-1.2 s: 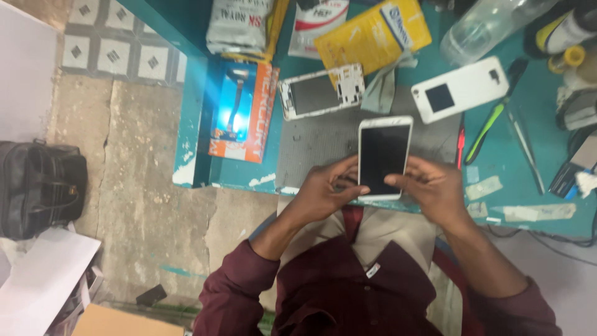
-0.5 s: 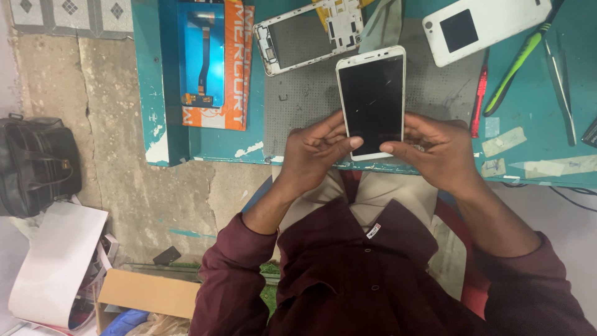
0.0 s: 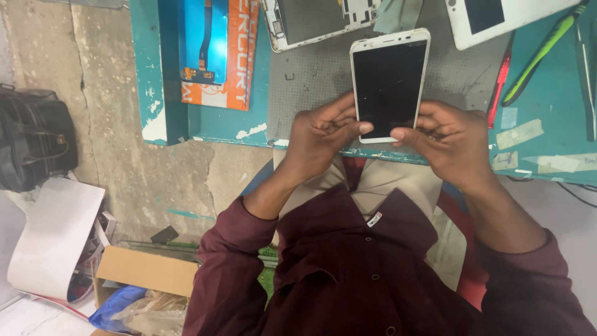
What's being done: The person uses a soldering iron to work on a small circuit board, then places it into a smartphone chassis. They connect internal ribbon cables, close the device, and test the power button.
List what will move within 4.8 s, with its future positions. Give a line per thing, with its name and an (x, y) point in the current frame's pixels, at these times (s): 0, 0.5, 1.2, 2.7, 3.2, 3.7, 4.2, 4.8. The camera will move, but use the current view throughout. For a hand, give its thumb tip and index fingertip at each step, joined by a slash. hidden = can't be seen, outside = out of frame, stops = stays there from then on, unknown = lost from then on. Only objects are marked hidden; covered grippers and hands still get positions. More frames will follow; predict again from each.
white smartphone with black screen: (389, 86) (369, 107) (378, 97) (387, 93) (375, 133) (364, 140) (361, 141) (358, 147)
left hand: (365, 127)/(366, 86) (381, 125)/(374, 105) (362, 110)/(373, 102) (362, 120)/(344, 58) (359, 144)/(362, 115) (344, 154)/(352, 130) (344, 153)/(353, 132) (348, 162)/(356, 140)
right hand: (397, 131)/(396, 107) (382, 150)/(386, 119) (397, 141)/(398, 114) (405, 116)/(415, 98) (409, 133)/(406, 124) (399, 139)/(396, 134) (391, 146)/(393, 140) (390, 156)/(385, 144)

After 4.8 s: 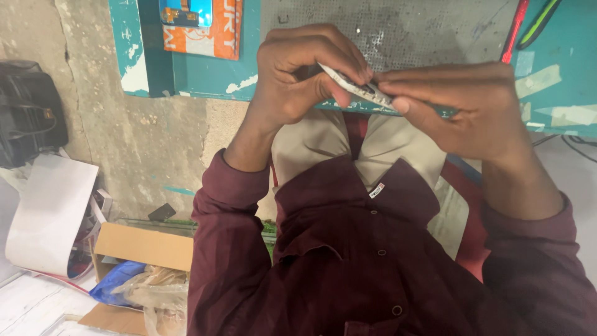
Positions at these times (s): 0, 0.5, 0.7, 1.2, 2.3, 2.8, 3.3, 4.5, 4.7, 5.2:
white smartphone with black screen: (357, 87) (361, 90) (360, 91) (364, 92) (364, 89) (363, 91) (370, 85) (369, 88) (369, 89) (366, 85)
left hand: (347, 99)/(355, 79) (353, 103)/(358, 81) (355, 110)/(361, 85) (360, 111)/(364, 83) (363, 104)/(369, 82) (362, 105)/(366, 83) (371, 93)/(374, 81) (366, 97)/(372, 83) (369, 96)/(374, 85) (370, 86)/(371, 77)
right hand: (392, 98)/(387, 84) (391, 94)/(389, 86) (398, 97)/(393, 89) (393, 96)/(392, 85) (396, 95)/(395, 86) (397, 96)/(395, 85) (403, 92)/(402, 85) (406, 94)/(403, 86) (402, 93)/(399, 84) (407, 98)/(400, 81)

